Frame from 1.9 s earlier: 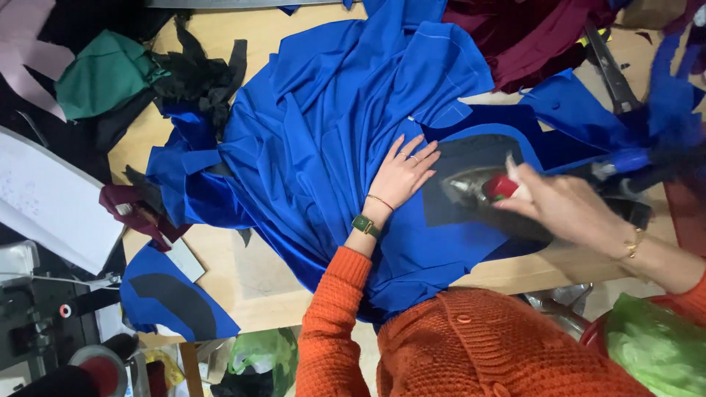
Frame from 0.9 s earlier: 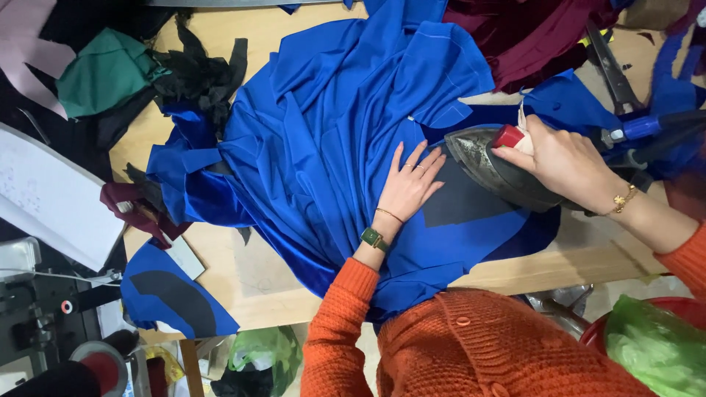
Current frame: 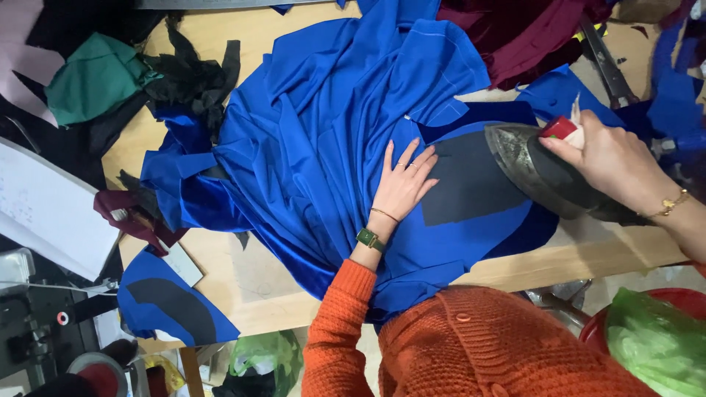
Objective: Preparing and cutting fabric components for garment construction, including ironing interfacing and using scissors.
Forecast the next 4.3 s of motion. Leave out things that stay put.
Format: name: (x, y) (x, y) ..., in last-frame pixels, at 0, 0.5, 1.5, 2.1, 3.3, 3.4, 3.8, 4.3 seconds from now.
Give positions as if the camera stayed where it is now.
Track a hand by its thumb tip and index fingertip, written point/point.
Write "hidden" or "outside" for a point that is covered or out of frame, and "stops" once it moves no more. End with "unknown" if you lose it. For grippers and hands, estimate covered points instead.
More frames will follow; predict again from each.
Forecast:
steam iron with red handle: (554, 168) (576, 187) (492, 178) (491, 171) (454, 167) (456, 166) (460, 168) (462, 171)
left hand: (439, 180)/(437, 154) (433, 177)/(433, 155) (411, 176)/(401, 167) (414, 154)/(411, 146) (382, 150)/(385, 145) (391, 172)/(392, 165) (480, 270)/(479, 231) (478, 274)/(478, 236)
right hand: (547, 147)/(579, 119) (571, 171)/(612, 165) (501, 189)/(516, 149) (499, 182)/(506, 141) (445, 177)/(453, 132) (443, 179)/(456, 138) (438, 178)/(459, 152) (440, 182)/(460, 152)

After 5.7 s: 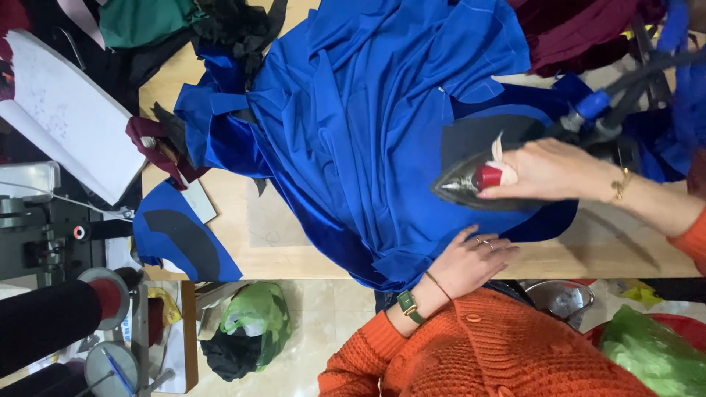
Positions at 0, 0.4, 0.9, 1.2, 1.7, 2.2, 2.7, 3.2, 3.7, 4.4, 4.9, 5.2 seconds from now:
steam iron with red handle: (496, 183) (498, 184) (504, 179) (506, 172) (509, 139) (501, 140) (505, 144) (506, 177) (497, 186) (501, 192) (568, 232) (643, 254)
left hand: (504, 264)/(518, 249) (512, 249)/(530, 241) (498, 229)/(509, 218) (495, 218)/(503, 209) (490, 226)/(488, 187) (492, 230)/(486, 187) (485, 244)/(476, 201) (497, 257)/(498, 234) (521, 259)/(521, 257) (509, 254)/(522, 246) (496, 225)/(488, 194) (520, 235)/(516, 195)
right hand: (483, 195)/(512, 186) (484, 202)/(511, 186) (481, 205)/(510, 183) (480, 194)/(509, 171) (482, 145)/(515, 126) (489, 137)/(535, 132) (487, 141)/(518, 136) (492, 193)/(526, 175) (480, 208)/(505, 187) (498, 208)/(509, 186) (576, 247)/(580, 241) (694, 289)/(683, 253)

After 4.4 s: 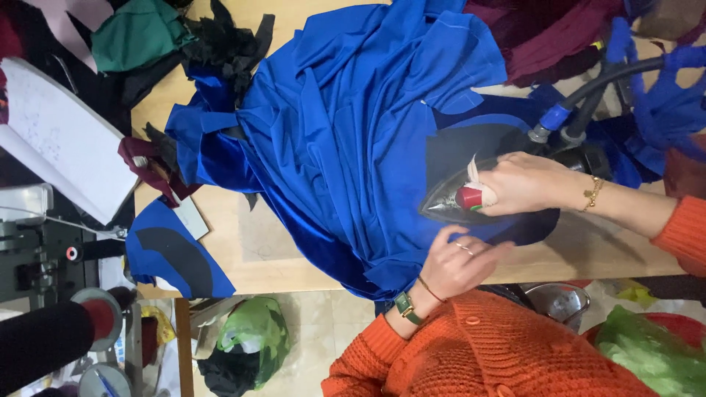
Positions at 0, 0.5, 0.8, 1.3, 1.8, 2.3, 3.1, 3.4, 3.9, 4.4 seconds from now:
steam iron with red handle: (483, 196) (599, 235) outside outside outside stops
large tailor's scissors: (617, 73) (617, 73) (617, 73) (617, 73) (617, 73) (617, 73) (622, 77) (624, 80) (667, 62) outside
left hand: (492, 256)/(503, 248) (480, 229)/(470, 199) (505, 238)/(498, 199) (510, 240)/(507, 200) (521, 248)/(526, 213) (499, 184)/(507, 162) (473, 255)/(474, 243) (472, 254)/(470, 254) (471, 255)/(468, 254) (480, 250)/(480, 239)
right hand: (481, 212)/(491, 190) (558, 248)/(563, 241) (677, 284)/(664, 249) outside outside outside (616, 110)/(641, 89) (614, 104)/(640, 104) (660, 81)/(683, 85) outside

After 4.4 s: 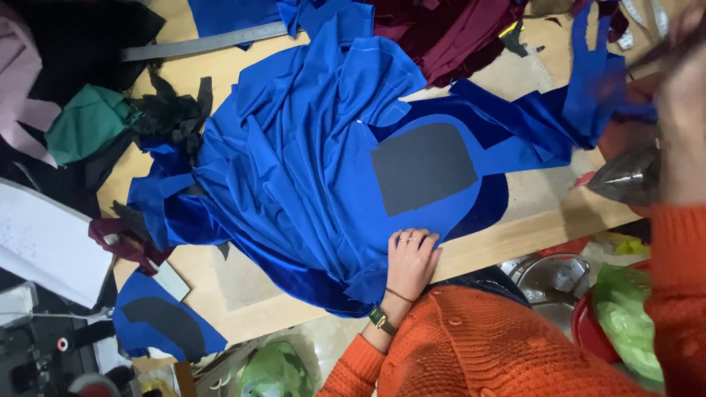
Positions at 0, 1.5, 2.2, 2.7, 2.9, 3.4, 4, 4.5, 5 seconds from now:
large tailor's scissors: (656, 57) (519, 243) (499, 192) (491, 177) (491, 177) (517, 148) (519, 140) (473, 124) (473, 124)
large blue fabric with black interfacing: (314, 176) (318, 168) (318, 163) (318, 162) (319, 162) (318, 166) (321, 168) (318, 174) (333, 211)
left hand: (441, 247)/(438, 237) (436, 222)/(437, 223) (446, 227)/(446, 231) (447, 227)/(448, 228) (447, 227)/(448, 227) (450, 222)/(448, 216) (450, 127)/(447, 112) (414, 127)/(417, 119) (367, 352)/(383, 331)
right hand: outside/(685, 46) (541, 265)/(508, 275) (501, 213)/(487, 200) (489, 189)/(483, 183) (482, 188)/(481, 182) (505, 186)/(526, 158) (511, 186)/(525, 148) (440, 196)/(448, 181) (583, 202)/(572, 190)

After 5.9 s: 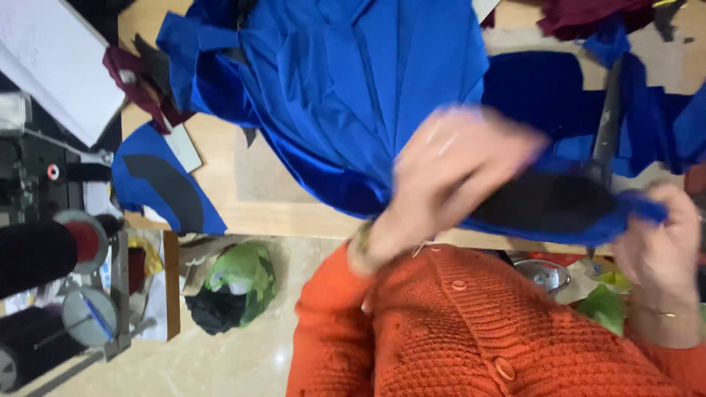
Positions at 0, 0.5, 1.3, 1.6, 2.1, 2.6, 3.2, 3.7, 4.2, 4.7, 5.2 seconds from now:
large blue fabric with black interfacing: (370, 121) (390, 97) (392, 93) (387, 91) (384, 97) (378, 100) (377, 98) (424, 12) (382, 101) (367, 102) (362, 113)
left hand: (519, 161)/(535, 148) (510, 150)/(506, 135) (481, 216)/(468, 215) (474, 154)/(482, 134) (452, 107)/(435, 102) (475, 152)/(474, 137) (425, 188)/(428, 169) outside (404, 230)/(398, 223) (506, 111)/(509, 106) (396, 91)/(386, 70)
right hand: (640, 218)/(643, 184) (579, 210)/(570, 199) (593, 201)/(594, 211) (580, 205)/(572, 194) (563, 204)/(571, 193) (566, 199)/(574, 187) (625, 155)/(598, 168) unknown

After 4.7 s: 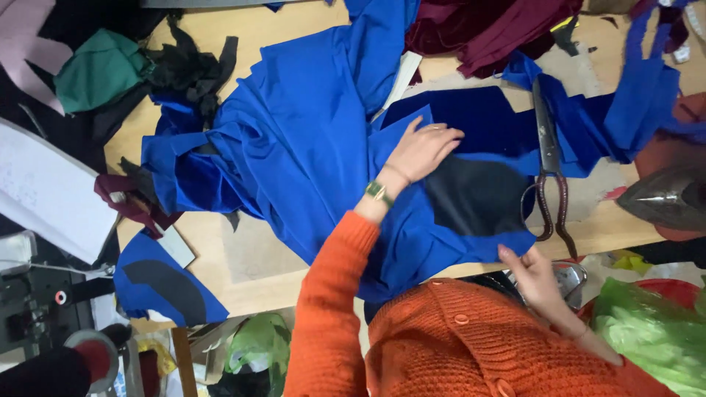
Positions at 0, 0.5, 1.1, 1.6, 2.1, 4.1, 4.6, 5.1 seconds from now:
large tailor's scissors: (549, 168) (549, 168) (549, 168) (549, 168) (549, 168) hidden hidden (642, 183)
large blue fabric with black interfacing: (331, 165) (331, 174) (343, 158) (344, 161) (343, 167) (356, 170) (357, 188) (357, 190)
left hand: (454, 143)/(457, 138) (357, 146)/(344, 132) (439, 257)/(430, 224) (427, 284)/(417, 280) (434, 290)/(416, 288) (503, 225)/(505, 215) (506, 221)/(504, 229) (509, 223)/(507, 227)
right hand: (507, 250)/(504, 240) (499, 244)/(495, 236) (503, 185)/(509, 165) (515, 189)/(529, 158) (512, 135)/(527, 108) unknown

